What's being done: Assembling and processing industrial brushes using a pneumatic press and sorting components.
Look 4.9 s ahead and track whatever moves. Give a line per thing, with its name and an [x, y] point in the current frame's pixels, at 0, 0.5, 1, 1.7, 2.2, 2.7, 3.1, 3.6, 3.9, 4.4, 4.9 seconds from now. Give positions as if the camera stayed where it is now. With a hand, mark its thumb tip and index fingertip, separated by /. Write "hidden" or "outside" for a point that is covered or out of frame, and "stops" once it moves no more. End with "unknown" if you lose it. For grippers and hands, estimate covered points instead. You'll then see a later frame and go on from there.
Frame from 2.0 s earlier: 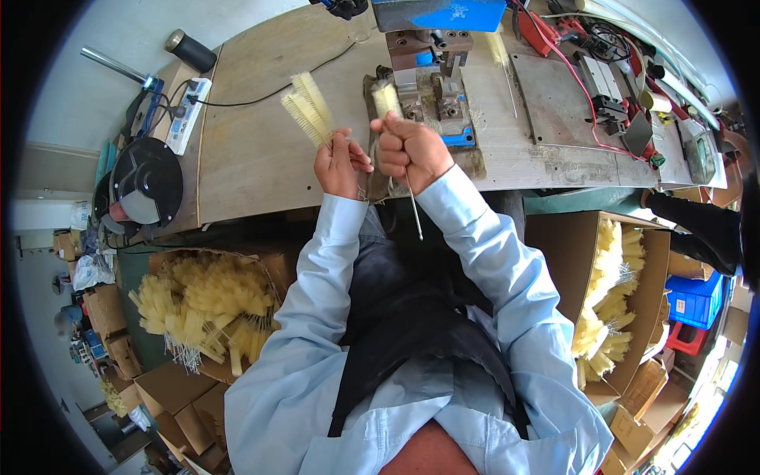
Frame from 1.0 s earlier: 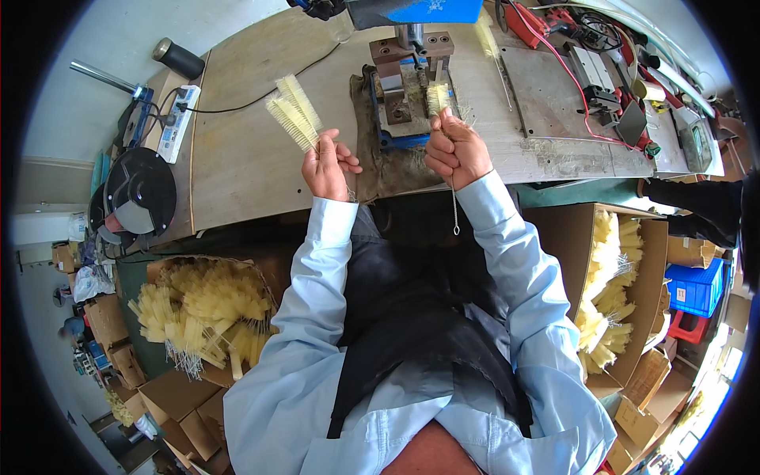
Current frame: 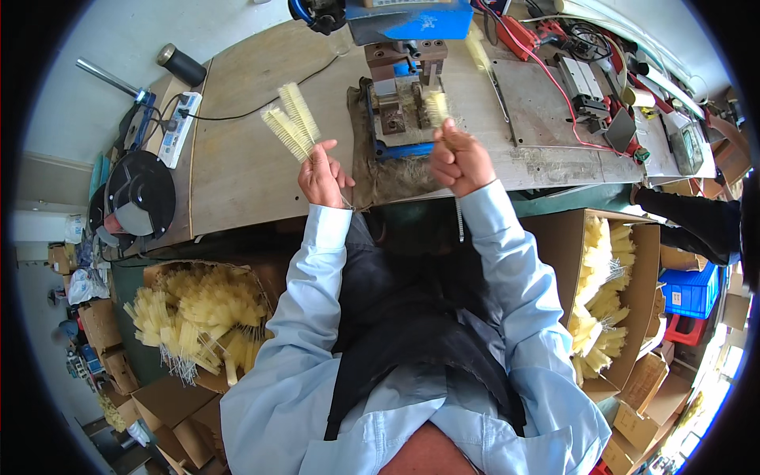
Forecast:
yellow bottle brush with wire handle: [437, 110] [475, 102] stops
yellow bottle brush with wire handle: [300, 112] [344, 121] [396, 121] [390, 116] [401, 116] [392, 109] [398, 110] [416, 121] [432, 111] stops
yellow bottle brush with wire handle: [287, 134] [324, 146] [351, 159] [295, 136] stops
left hand: [316, 146]/[335, 144] [356, 167]/[377, 164] [370, 185]/[390, 190] [322, 153]/[340, 151] stops
right hand: [452, 119]/[440, 135] [428, 130]/[424, 127] [396, 138]/[386, 152] [390, 132]/[386, 148] [407, 133]/[399, 148] [398, 112]/[392, 136] [412, 92]/[381, 119] [417, 137]/[407, 149] [434, 126]/[425, 138] [430, 120]/[422, 131] [429, 121]/[420, 129]

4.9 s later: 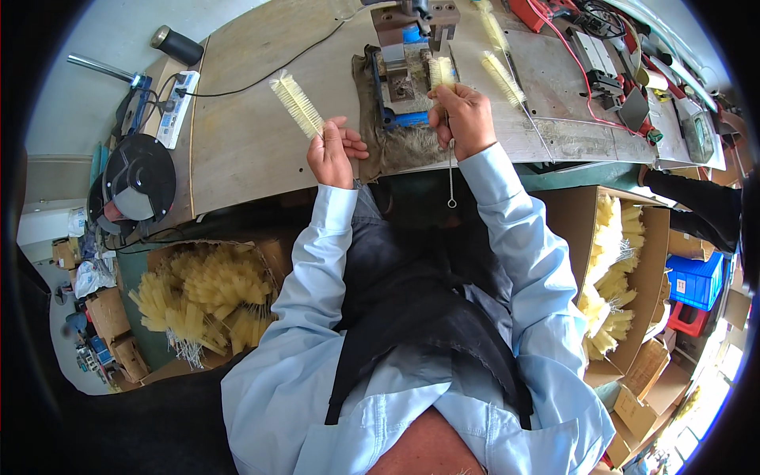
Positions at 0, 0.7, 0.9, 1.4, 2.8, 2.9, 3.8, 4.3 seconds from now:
yellow bottle brush with wire handle: [442, 77] [444, 75] [445, 76] [504, 57] hidden hidden hidden hidden
yellow bottle brush with wire handle: [298, 106] [302, 107] [313, 99] [353, 92] hidden hidden hidden hidden
small bunch of yellow brushes: hidden hidden hidden hidden outside outside [487, 166] [472, 193]
left hand: [327, 122]/[344, 120] [330, 121]/[347, 117] [330, 123]/[347, 112] [361, 123]/[366, 124] [397, 133]/[397, 128] [395, 134]/[396, 130] [448, 135]/[462, 134] [428, 152]/[442, 145]
right hand: [439, 88]/[430, 97] [449, 87]/[439, 100] [456, 90]/[445, 105] [490, 76]/[500, 68] [491, 26]/[493, 23] [487, 23]/[490, 21] [481, 212]/[473, 210] [466, 242]/[459, 242]

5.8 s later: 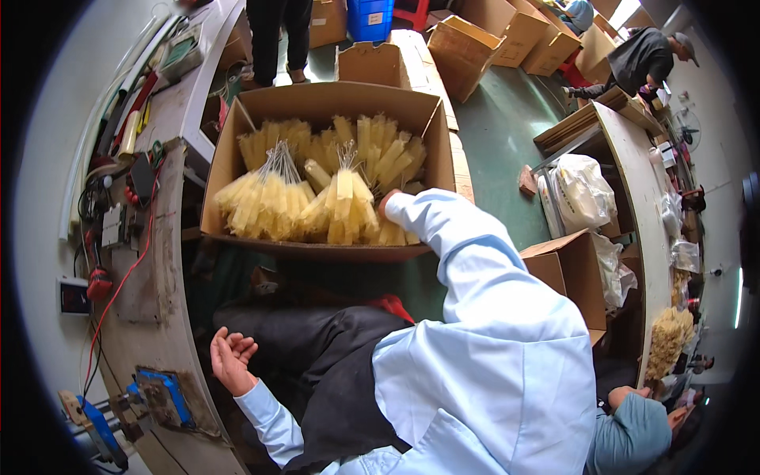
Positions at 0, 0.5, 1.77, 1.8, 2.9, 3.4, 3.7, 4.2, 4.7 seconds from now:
left hand: [217, 339]/[223, 328] [236, 338]/[241, 331] [264, 421]/[264, 413] [268, 427]/[268, 419] outside outside outside outside outside
right hand: [394, 215]/[391, 213] [383, 188]/[381, 181] [229, 246]/[224, 249] [227, 278]/[223, 281] [294, 421]/[296, 421] stops

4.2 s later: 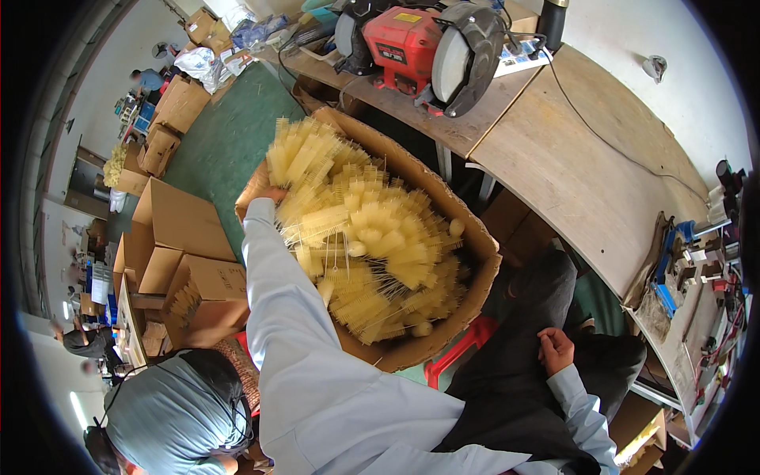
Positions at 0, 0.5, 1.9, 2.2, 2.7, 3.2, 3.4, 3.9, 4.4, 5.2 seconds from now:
bundle of yellow bottle brushes: [303, 154] [315, 159] outside [586, 41] [593, 86] [595, 93] stops
bundle of yellow bottle brushes: [323, 223] [323, 223] [323, 223] [323, 223] [323, 223] [304, 211] [308, 203] [318, 210] [307, 202] [321, 47]
left hand: [294, 192]/[287, 187] [305, 197]/[289, 180] [437, 57]/[408, 31] [572, 78]/[552, 56] [593, 115]/[564, 78] [304, 246]/[258, 207] [296, 250]/[262, 209] [305, 258]/[291, 225] [300, 255]/[277, 220] [298, 141]/[273, 110]
right hand: [544, 336]/[541, 336] [545, 332]/[541, 332] [554, 327]/[549, 326] [560, 329]/[554, 328] [568, 329]/[564, 330] [564, 327]/[559, 328] [565, 328]/[562, 330] [565, 332]/[561, 331] [560, 328]/[556, 329] [556, 324]/[551, 324]

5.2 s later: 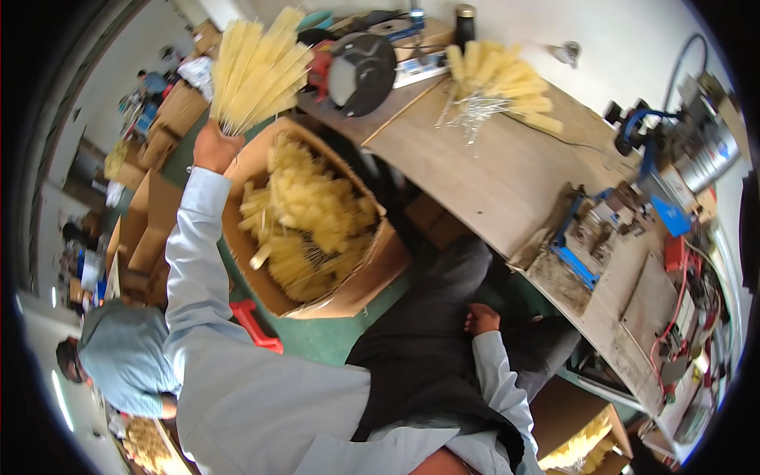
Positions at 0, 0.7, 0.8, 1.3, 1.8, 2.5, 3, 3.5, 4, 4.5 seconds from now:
bundle of yellow bottle brushes: [255, 77] [511, 41] [507, 63] [507, 67] [483, 80] stops
a few yellow bottle brushes: hidden hidden hidden hidden hidden [251, 197] [238, 218] [257, 213] hidden hidden
left hand: [241, 132]/[231, 114] [475, 60]/[464, 42] [489, 83]/[479, 63] [503, 108]/[485, 70] [288, 201]/[285, 194] [262, 208]/[251, 201] [226, 195]/[231, 190] [270, 228]/[281, 219] [287, 222]/[283, 231] [300, 237]/[293, 221]
right hand: [476, 305]/[472, 305] [480, 309]/[475, 309] [480, 310]/[475, 310] [490, 310]/[485, 311] [492, 311]/[488, 312] [498, 315]/[494, 317] [493, 318]/[489, 320] stops

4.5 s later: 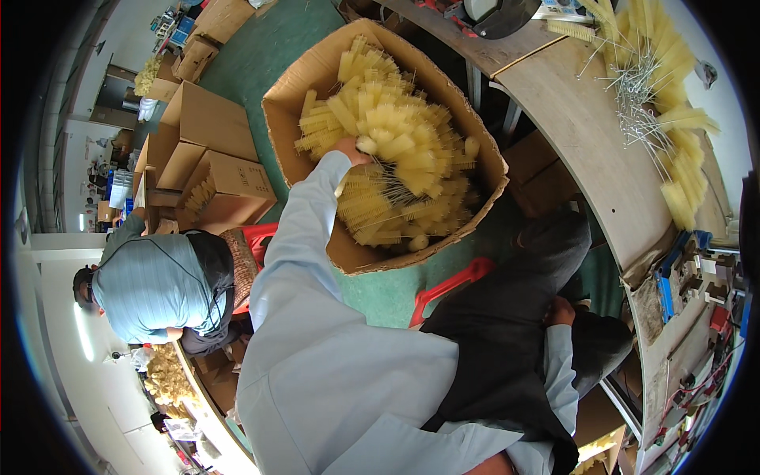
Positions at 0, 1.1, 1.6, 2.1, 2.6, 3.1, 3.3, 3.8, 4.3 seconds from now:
large fan-shaped bundle of yellow brushes: [386, 125] [393, 124] [398, 133] [395, 127] [394, 128] [352, 92] [327, 80] outside [680, 72]
left hand: [371, 164]/[362, 143] [395, 169]/[390, 143] [383, 159]/[386, 155] [384, 162]/[388, 156] [386, 167]/[391, 157] [349, 132]/[334, 98] [328, 123]/[311, 89] outside [681, 97]/[663, 65]

